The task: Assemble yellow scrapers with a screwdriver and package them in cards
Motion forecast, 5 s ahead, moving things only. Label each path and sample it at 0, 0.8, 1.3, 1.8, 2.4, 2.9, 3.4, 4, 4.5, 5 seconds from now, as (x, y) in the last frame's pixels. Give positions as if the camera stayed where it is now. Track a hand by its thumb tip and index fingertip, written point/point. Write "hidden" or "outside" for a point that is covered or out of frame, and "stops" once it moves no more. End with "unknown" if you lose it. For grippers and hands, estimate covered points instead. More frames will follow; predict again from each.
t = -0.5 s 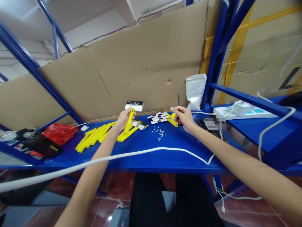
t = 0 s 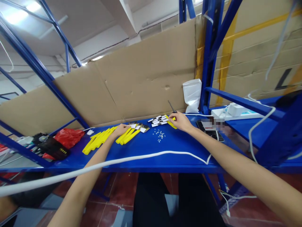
red and black screwdriver: (175, 113) (177, 112) (180, 112) (181, 115) (181, 111) (177, 113) (173, 115) (168, 115) (164, 118) (169, 115)
yellow T-shaped scraper handle: hidden (113, 125) (137, 112) (147, 117) (148, 123) (151, 129) (150, 133) (152, 136) (150, 138) (150, 135)
metal scraper blade: hidden hidden hidden hidden hidden (170, 115) (170, 118) (163, 120) (159, 124) (157, 122)
left hand: (131, 126)/(130, 125) (115, 127)/(115, 126) (137, 113)/(138, 111) (147, 117)/(148, 117) (149, 117)/(150, 119) (156, 123)/(156, 121) (159, 124)/(158, 126) (162, 128)/(160, 130) (161, 126)/(159, 132) (158, 122)/(158, 126)
right hand: (170, 119)/(168, 120) (176, 118)/(173, 117) (179, 119)/(178, 119) (180, 121)/(180, 121) (175, 117)/(176, 117) (166, 111)/(173, 116) (163, 112)/(171, 117) (160, 119)/(167, 121) (159, 124)/(160, 126) (162, 118)/(162, 120)

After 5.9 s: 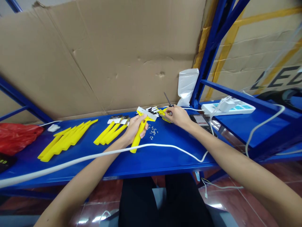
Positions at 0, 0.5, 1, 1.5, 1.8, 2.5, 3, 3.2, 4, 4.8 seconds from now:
red and black screwdriver: (170, 106) (173, 107) (167, 111) (161, 112) (163, 112) (159, 113) (157, 113) (158, 113) stops
yellow T-shaped scraper handle: (141, 131) (141, 134) (141, 135) stops
metal scraper blade: (147, 113) (150, 117) (151, 119) (153, 122) (154, 122) (152, 120) hidden hidden hidden hidden
yellow clamp plate: (166, 113) (166, 103) (160, 108) (155, 116) (155, 117) (152, 120) (152, 120) (153, 121) stops
left hand: (149, 113)/(146, 119) (150, 116)/(148, 121) (152, 120)/(151, 123) (153, 120)/(151, 127) (153, 120)/(151, 125) (153, 120)/(152, 123) (155, 120)/(153, 124) (155, 120)/(152, 125) (157, 122)/(154, 126) (157, 122)/(154, 126)
right hand: (165, 113)/(166, 115) (162, 105)/(168, 107) (157, 109)/(159, 112) (152, 116)/(156, 121) (152, 118)/(159, 120) (152, 117)/(157, 125) (152, 118)/(160, 126) (153, 119)/(155, 125) (151, 120)/(158, 122) (150, 120)/(158, 123)

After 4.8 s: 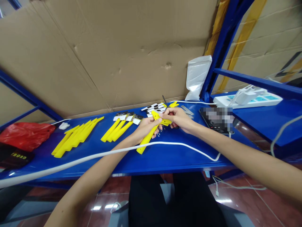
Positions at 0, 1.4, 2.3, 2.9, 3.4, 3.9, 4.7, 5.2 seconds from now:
right hand: (157, 116)/(165, 119) (158, 114)/(164, 117) stops

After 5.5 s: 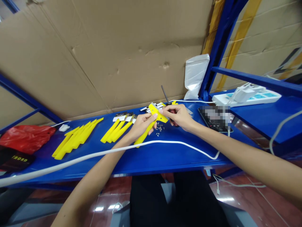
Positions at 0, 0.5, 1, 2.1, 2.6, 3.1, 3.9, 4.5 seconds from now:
red and black screwdriver: (168, 104) (169, 106) (166, 113) (166, 114) (166, 114) (167, 117) (166, 109) (167, 110)
metal scraper blade: (160, 111) (155, 106) (152, 105) (154, 106) (155, 106) (156, 111) stops
yellow clamp plate: (158, 113) (153, 110) (151, 109) (153, 109) (153, 110) (154, 114) stops
left hand: (158, 114)/(156, 122) (155, 110)/(154, 119) (152, 109)/(151, 118) (154, 110)/(153, 119) (154, 110)/(153, 119) (155, 113)/(154, 120) (156, 116)/(157, 124) (157, 116)/(157, 123)
right hand: (158, 112)/(162, 117) (159, 112)/(163, 117) (162, 124)/(161, 124) (164, 125)/(163, 126) (165, 125)/(164, 126) (165, 124)/(163, 125) (158, 119)/(159, 120) (158, 120)/(160, 120)

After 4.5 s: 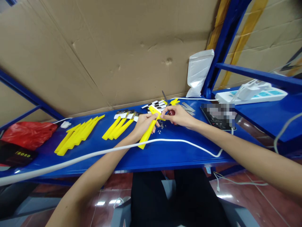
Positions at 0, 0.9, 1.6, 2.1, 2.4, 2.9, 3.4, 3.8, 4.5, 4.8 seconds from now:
red and black screwdriver: (169, 107) (169, 106) (168, 107) (168, 116) (168, 116) (168, 117) (168, 117) (168, 117) (169, 111) (172, 100)
left hand: (159, 114)/(159, 121) (159, 113)/(159, 121) (156, 107)/(154, 117) (158, 109)/(158, 117) stops
right hand: (160, 117)/(162, 117) (160, 117)/(163, 116) (163, 117)/(163, 118) (164, 122)/(162, 124) (164, 122)/(162, 124) (165, 123)/(164, 126) (164, 123)/(165, 125) (164, 122)/(165, 124) (166, 119)/(165, 117) (166, 110)/(165, 109)

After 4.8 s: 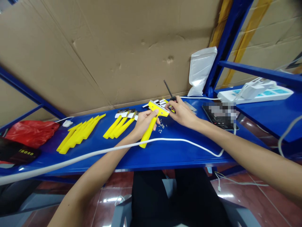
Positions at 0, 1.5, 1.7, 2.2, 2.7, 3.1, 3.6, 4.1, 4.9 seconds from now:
red and black screwdriver: (173, 99) (168, 105) (169, 105) (169, 105) (170, 105) (171, 105) (170, 105) (169, 105) (174, 102)
yellow T-shaped scraper handle: (151, 127) (152, 134) (152, 134) (152, 134) (152, 134) (152, 133) (151, 132) (151, 130) (158, 119)
yellow clamp plate: (159, 110) (165, 121) (166, 121) (166, 121) (166, 120) (166, 120) (165, 118) (165, 117) (167, 111)
left hand: (160, 109)/(159, 117) (169, 120)/(164, 130) (167, 120)/(164, 129) (166, 120)/(165, 130) (166, 120)/(165, 129) (166, 120)/(164, 128) (167, 119)/(163, 127) (167, 117)/(162, 128) (161, 120)/(169, 111)
right hand: (167, 110)/(166, 108) (162, 116)/(162, 117) (161, 116)/(162, 116) (160, 117)/(161, 116) (161, 115)/(163, 116) (158, 116)/(163, 113) (158, 113)/(164, 116) (159, 113)/(164, 118) (162, 107)/(167, 112)

